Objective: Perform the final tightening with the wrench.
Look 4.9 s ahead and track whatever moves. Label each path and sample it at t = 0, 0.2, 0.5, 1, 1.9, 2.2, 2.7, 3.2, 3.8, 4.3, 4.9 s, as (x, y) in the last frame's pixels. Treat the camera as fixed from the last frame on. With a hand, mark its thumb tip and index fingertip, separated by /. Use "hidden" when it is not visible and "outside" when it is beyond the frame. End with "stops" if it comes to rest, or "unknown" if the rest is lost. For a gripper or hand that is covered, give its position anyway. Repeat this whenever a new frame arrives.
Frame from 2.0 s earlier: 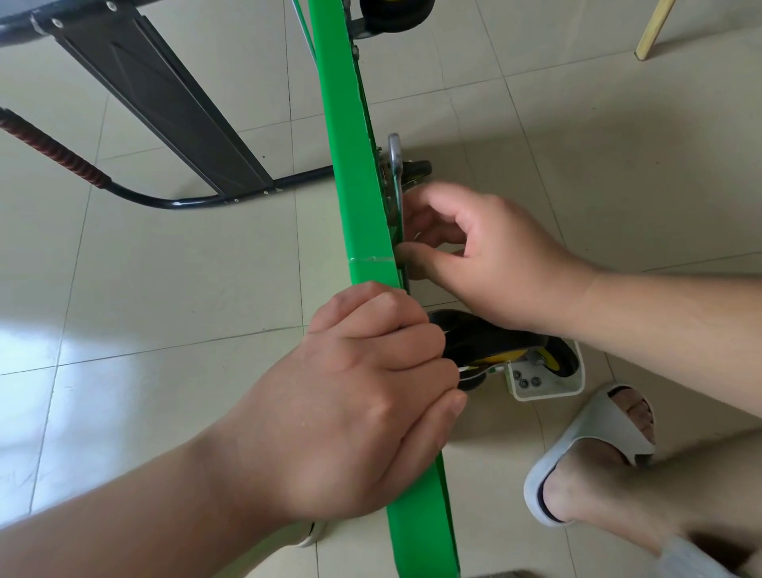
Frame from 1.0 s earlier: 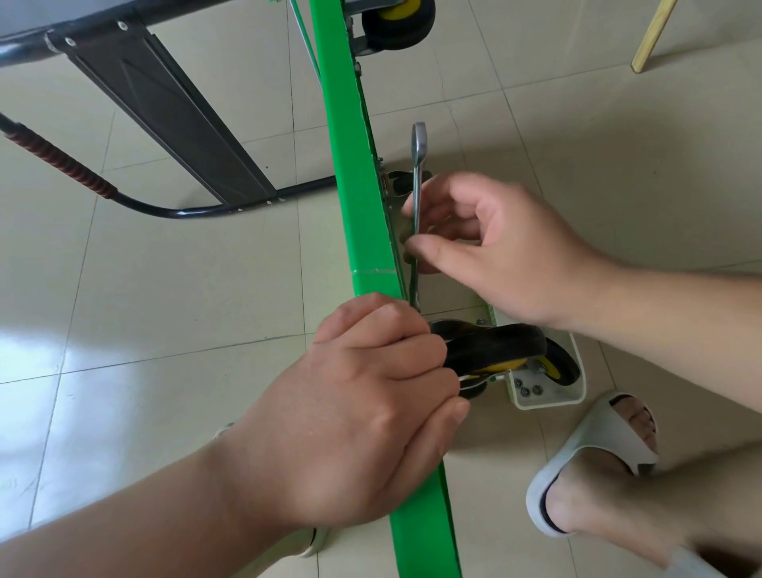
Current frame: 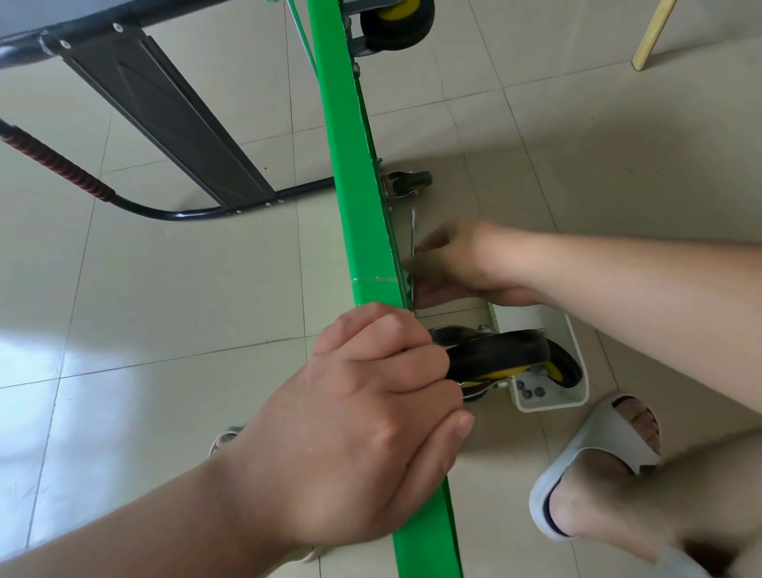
silver open-end wrench: (412, 253) (425, 288) (433, 237) (409, 240) (418, 248) (430, 255) (403, 226) (413, 247) (429, 233) (401, 241) (410, 241)
right hand: (406, 268)/(408, 276) (419, 292)/(414, 303) (426, 238)/(427, 235) (410, 284)/(402, 264) (409, 265)/(410, 264) (420, 257)/(426, 258) (400, 259)/(397, 244) (405, 261)/(409, 263) (422, 228)/(425, 230) (403, 284)/(400, 265) (402, 256)/(406, 262)

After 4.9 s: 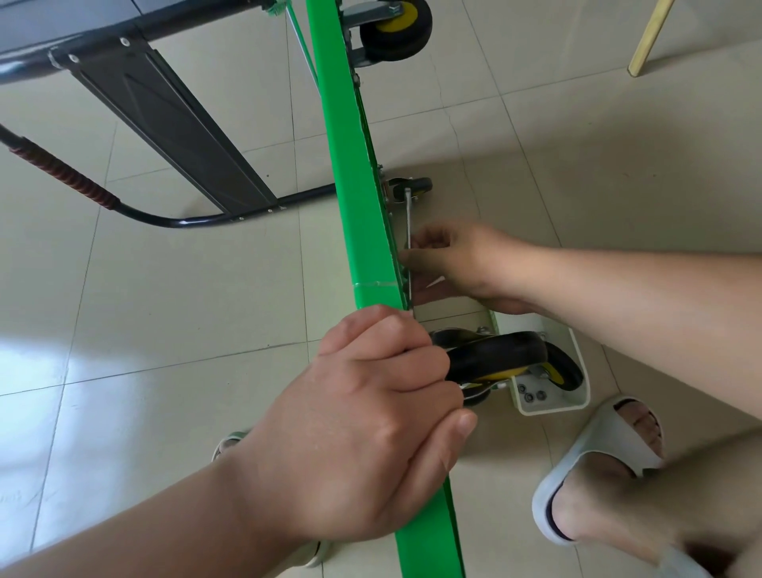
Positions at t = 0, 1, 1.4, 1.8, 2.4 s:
silver open-end wrench: (410, 247) (400, 235) (403, 238) (406, 251) (429, 222)
right hand: (401, 261)/(406, 267) (397, 276)/(398, 258) (400, 260)/(399, 246) (399, 268)/(401, 267) (418, 230)/(426, 215)

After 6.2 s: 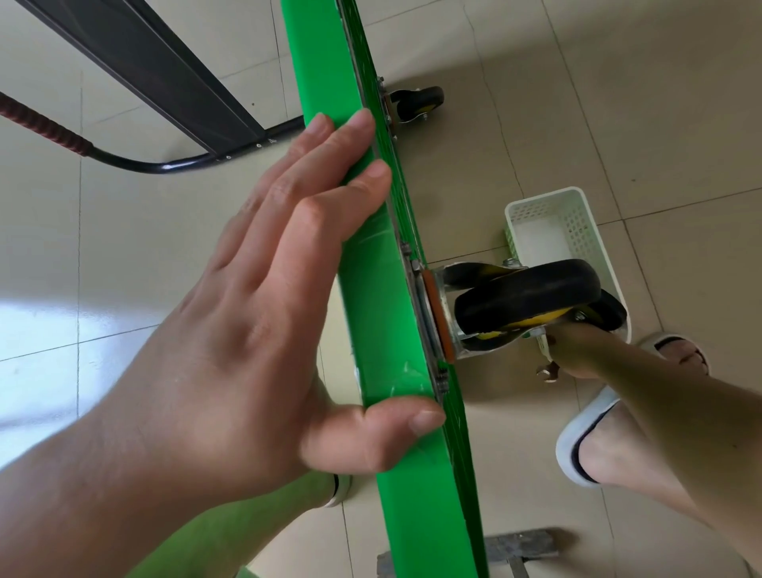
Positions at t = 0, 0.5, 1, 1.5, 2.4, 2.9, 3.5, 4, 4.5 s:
small silver nut: hidden hidden hidden (580, 179) (414, 242) (407, 239) (418, 248) (413, 248) (413, 243)

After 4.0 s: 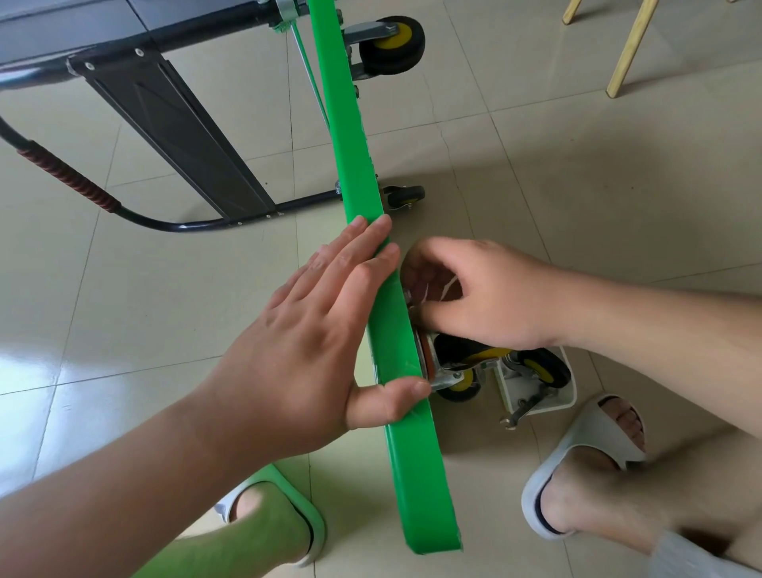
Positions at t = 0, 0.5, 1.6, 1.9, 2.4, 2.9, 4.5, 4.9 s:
silver open-end wrench: (526, 406) (526, 406) (526, 406) (526, 406) (526, 406) (526, 406) (507, 398) (533, 298)
right hand: (407, 301)/(402, 294) (407, 299)/(405, 290) (398, 276)/(421, 315) (401, 304)/(410, 297) (403, 305)/(407, 298) (402, 288)/(414, 309) (521, 404)/(522, 401) (524, 310)/(521, 313)

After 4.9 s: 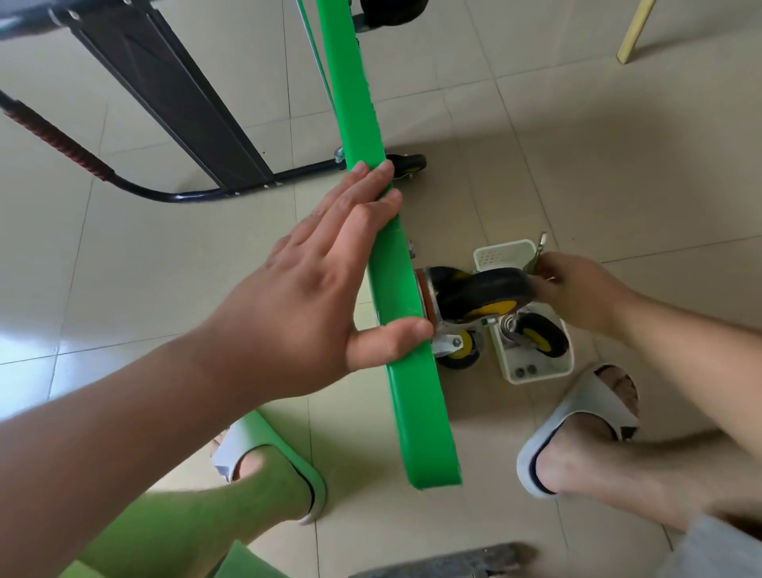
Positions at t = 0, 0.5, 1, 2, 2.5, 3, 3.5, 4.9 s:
silver open-end wrench: (536, 260) (566, 106) (475, 166) (425, 203) (445, 75) (421, 169) (418, 221) (405, 140)
right hand: (525, 275)/(522, 279) (553, 134)/(524, 128) (467, 194)/(448, 170) (420, 189)/(421, 201) (437, 114)/(426, 105) (420, 201)/(402, 183) (411, 210)/(413, 216) (401, 151)/(387, 152)

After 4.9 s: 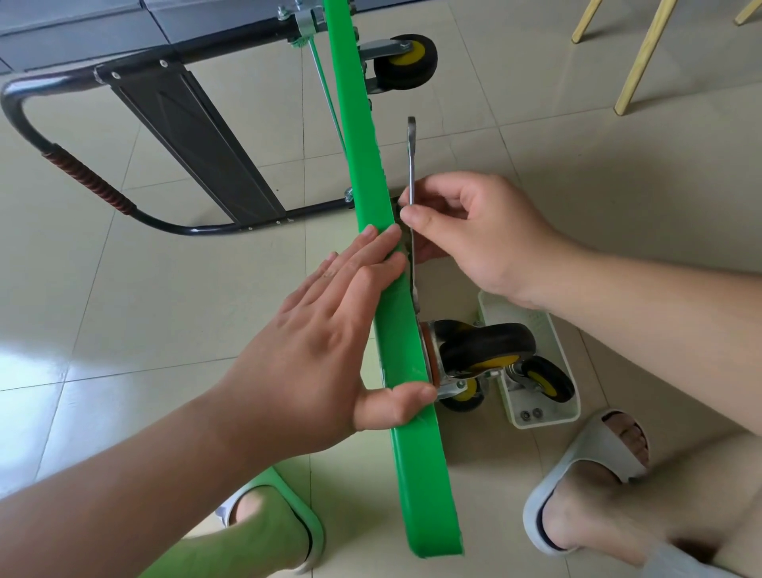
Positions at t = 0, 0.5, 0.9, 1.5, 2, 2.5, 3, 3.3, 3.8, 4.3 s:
silver open-end wrench: (412, 212) (422, 279) (439, 173) (419, 217) (413, 210) (424, 274) (448, 195) (434, 241) (417, 213) (416, 259)
left hand: (442, 384)/(399, 261) (444, 385)/(398, 261) (442, 386)/(392, 265) (442, 386)/(394, 256) (443, 389)/(388, 264) (442, 385)/(384, 270) (441, 384)/(378, 280) stops
right hand: (408, 213)/(395, 212) (419, 271)/(415, 275) (430, 192)/(424, 184) (418, 243)/(405, 222) (410, 218)/(398, 209) (418, 262)/(417, 266) (441, 227)/(429, 209) (434, 269)/(422, 248) (414, 236)/(406, 222) (405, 260)/(402, 271)

